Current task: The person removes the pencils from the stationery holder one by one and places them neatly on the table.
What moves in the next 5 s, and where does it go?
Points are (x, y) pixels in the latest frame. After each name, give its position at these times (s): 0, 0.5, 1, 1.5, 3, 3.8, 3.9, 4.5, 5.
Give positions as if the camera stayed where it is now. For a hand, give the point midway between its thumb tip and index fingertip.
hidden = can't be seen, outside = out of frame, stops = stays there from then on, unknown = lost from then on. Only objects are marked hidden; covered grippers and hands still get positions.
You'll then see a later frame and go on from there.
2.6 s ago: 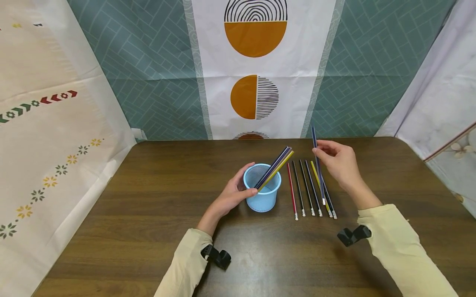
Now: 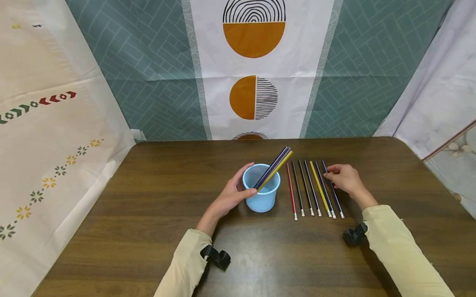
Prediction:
yellow pencil: (274, 172) (274, 172) (274, 172) (274, 172) (274, 172) (278, 171) (278, 170) (281, 167) (286, 164)
right hand: (325, 173) (325, 174) (326, 173) (324, 168) (277, 165) (279, 167) (280, 167) (285, 162) (290, 157)

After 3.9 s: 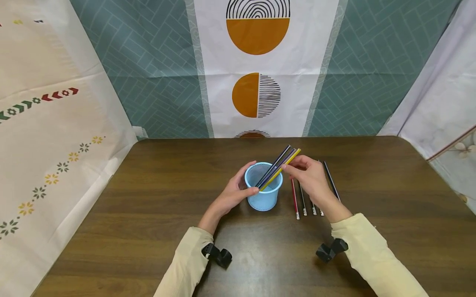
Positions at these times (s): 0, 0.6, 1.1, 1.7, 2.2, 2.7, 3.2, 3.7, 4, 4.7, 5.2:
yellow pencil: (281, 169) (284, 166) (290, 162) (300, 155) (314, 155) (320, 161) (328, 165) (336, 169) (340, 173) (345, 180) (346, 186)
right hand: (283, 166) (288, 161) (293, 156) (305, 147) (313, 140) (316, 142) (321, 144) (327, 147) (331, 152) (336, 160) (336, 166)

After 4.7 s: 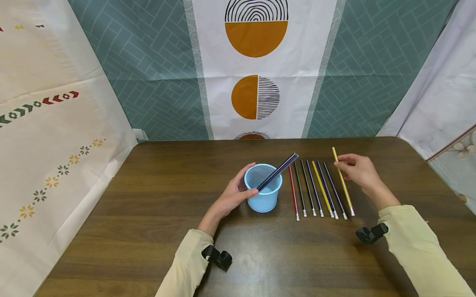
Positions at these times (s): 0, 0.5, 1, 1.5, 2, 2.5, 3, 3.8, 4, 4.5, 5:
yellow pencil: (343, 181) (343, 187) (343, 191) stops
right hand: (335, 161) (335, 167) (335, 172) (335, 174) (335, 174) (335, 174) (335, 169) (311, 166) (302, 168) (288, 169) (280, 171)

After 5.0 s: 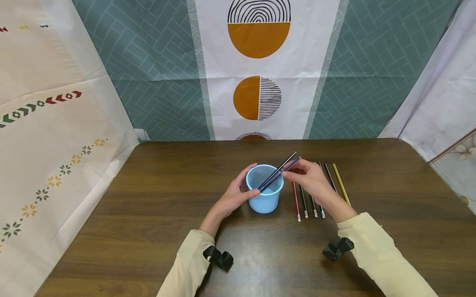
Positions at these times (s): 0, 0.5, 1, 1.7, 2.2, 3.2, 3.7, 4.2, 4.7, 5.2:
purple and white striped pencil: (280, 174) (281, 174) (283, 171) (289, 166) (306, 153) (315, 164) (326, 170) (337, 173) (346, 181) (353, 188)
right hand: (282, 171) (279, 173) (284, 169) (290, 162) (306, 149) (312, 150) (321, 151) (328, 155) (337, 162) (343, 170)

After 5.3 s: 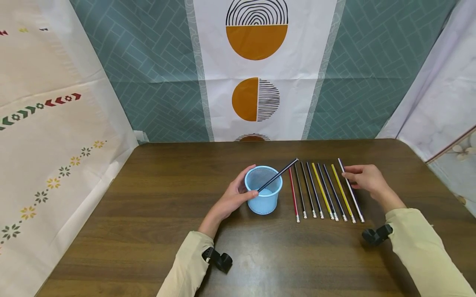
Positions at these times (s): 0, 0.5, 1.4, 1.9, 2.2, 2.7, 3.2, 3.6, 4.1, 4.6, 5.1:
right hand: (342, 172) (344, 176) (344, 177) (344, 175) (344, 171) (326, 168) (305, 168) (290, 170) (281, 171) (277, 172) (277, 173)

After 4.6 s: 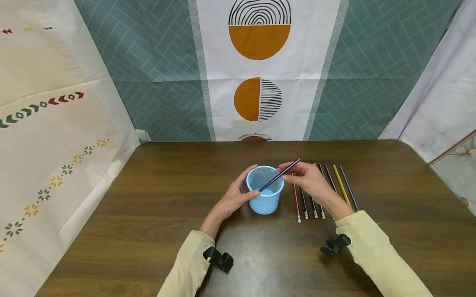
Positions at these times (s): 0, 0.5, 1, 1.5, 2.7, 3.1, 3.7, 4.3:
black striped pencil: (280, 175) (279, 175) (280, 173) (285, 160) (321, 158) (335, 167) (350, 176) (360, 185)
right hand: (278, 172) (279, 172) (280, 168) (288, 152) (317, 140) (330, 147) (341, 156) (350, 167)

